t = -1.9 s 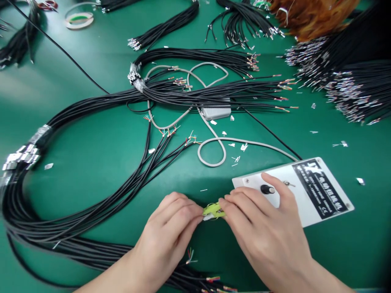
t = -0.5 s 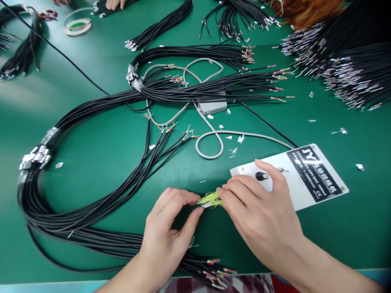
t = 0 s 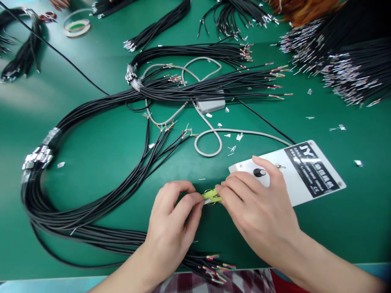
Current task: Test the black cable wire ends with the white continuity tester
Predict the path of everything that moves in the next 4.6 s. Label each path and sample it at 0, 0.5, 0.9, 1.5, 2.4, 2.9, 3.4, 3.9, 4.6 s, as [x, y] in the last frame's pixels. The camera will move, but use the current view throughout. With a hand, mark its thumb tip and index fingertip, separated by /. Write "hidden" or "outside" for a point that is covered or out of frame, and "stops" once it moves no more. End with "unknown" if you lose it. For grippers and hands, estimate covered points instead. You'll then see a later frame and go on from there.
yellow-green spring clip: [211, 196] [213, 197] [213, 197] [213, 198] [210, 198] [207, 201] [255, 206] [272, 204] [266, 202]
small white tape piece: hidden hidden hidden hidden hidden [202, 204] [242, 224] hidden [258, 213]
left hand: [196, 200]/[204, 201] [197, 200]/[205, 204] [200, 200]/[206, 205] [198, 203]/[206, 200] [188, 196]/[195, 191] [197, 212]/[201, 198] [220, 231]/[234, 232] unknown
right hand: [230, 188]/[221, 195] [229, 189]/[220, 194] [230, 191]/[220, 195] [231, 190]/[220, 194] [230, 191]/[218, 192] [219, 196]/[217, 196] [260, 207]/[267, 201] [274, 208]/[290, 203] [273, 204]/[287, 200]

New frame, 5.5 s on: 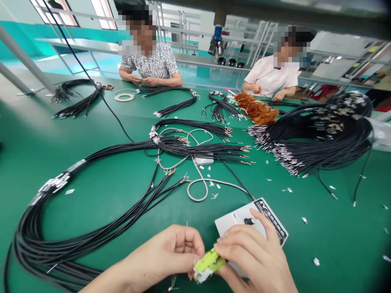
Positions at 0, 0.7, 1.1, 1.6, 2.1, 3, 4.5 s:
yellow-green spring clip: [210, 263] [270, 226] [300, 216] [304, 214] [300, 215] [296, 215] [295, 215]
small white tape piece: [197, 272] [267, 228] [296, 218] [303, 214] [299, 212] [296, 213] [294, 213]
left hand: [214, 265]/[202, 264] [253, 223]/[265, 226] [281, 216]/[298, 220] [290, 211]/[302, 224] [286, 209]/[300, 214] [286, 209]/[286, 218] [279, 209]/[292, 221]
right hand: [221, 249]/[220, 255] [260, 230]/[267, 222] [277, 219]/[286, 211] [280, 220]/[289, 213] [277, 220]/[287, 216] stops

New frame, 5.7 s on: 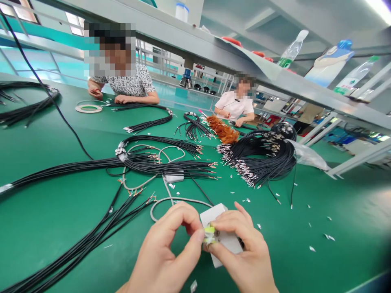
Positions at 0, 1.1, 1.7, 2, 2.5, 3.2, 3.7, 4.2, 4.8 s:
yellow-green spring clip: [210, 234] [142, 277] [142, 280] [142, 280] [142, 280] [142, 280] [142, 280] [142, 280] [146, 279]
small white tape piece: [206, 236] [112, 284] outside outside outside outside outside outside outside
left hand: [198, 229]/[199, 243] [112, 277]/outside outside outside outside outside outside outside outside
right hand: [206, 238]/[214, 233] [159, 266]/[152, 270] outside/[131, 287] outside outside outside outside outside [155, 280]/[154, 265]

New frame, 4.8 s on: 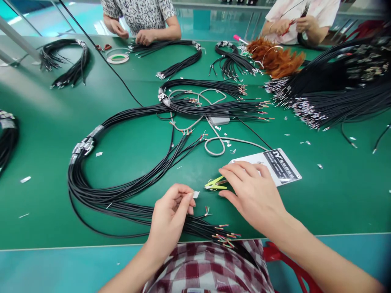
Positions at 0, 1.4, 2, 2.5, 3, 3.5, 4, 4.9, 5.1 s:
small white tape piece: [195, 195] [207, 184] [198, 185] [205, 186] [206, 184] stops
left hand: [192, 193]/[194, 197] [201, 190]/[209, 186] [197, 188]/[200, 181] [201, 188]/[206, 188] [203, 187]/[208, 184] [204, 185]/[208, 189] stops
right hand: [223, 185]/[221, 176] [224, 181]/[224, 184] stops

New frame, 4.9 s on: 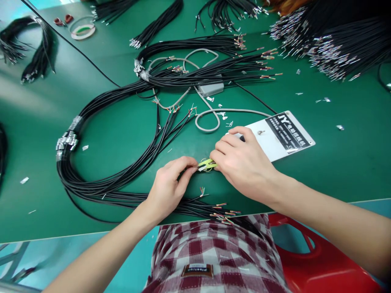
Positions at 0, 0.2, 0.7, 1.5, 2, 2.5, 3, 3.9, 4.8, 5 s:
left hand: [195, 168]/[200, 171] [195, 169]/[200, 169] [194, 170]/[198, 158] [194, 168]/[197, 163] [194, 169]/[199, 160] [193, 169]/[197, 164] [195, 167]/[197, 171] [194, 167]/[196, 163] [200, 163]/[203, 169] [200, 162]/[203, 167]

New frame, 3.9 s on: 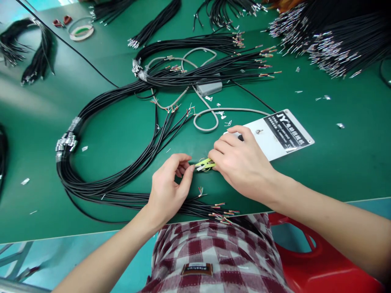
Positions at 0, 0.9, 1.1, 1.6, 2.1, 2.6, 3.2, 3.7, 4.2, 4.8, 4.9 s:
left hand: [192, 167]/[194, 163] [198, 163]/[201, 169] [198, 162]/[201, 167] [200, 164]/[198, 162] [195, 168]/[196, 171] [194, 166]/[198, 173] [197, 161]/[198, 161] [193, 168]/[196, 168] [192, 169]/[195, 174] [193, 168]/[197, 166] [193, 167]/[197, 168]
right hand: [219, 158]/[217, 162] [218, 158]/[217, 162] [218, 158]/[217, 163] [218, 158]/[217, 162] [219, 159]/[216, 161] [219, 158]/[217, 163] [219, 158]/[217, 162] [219, 157]/[214, 162] [212, 161]/[212, 161] stops

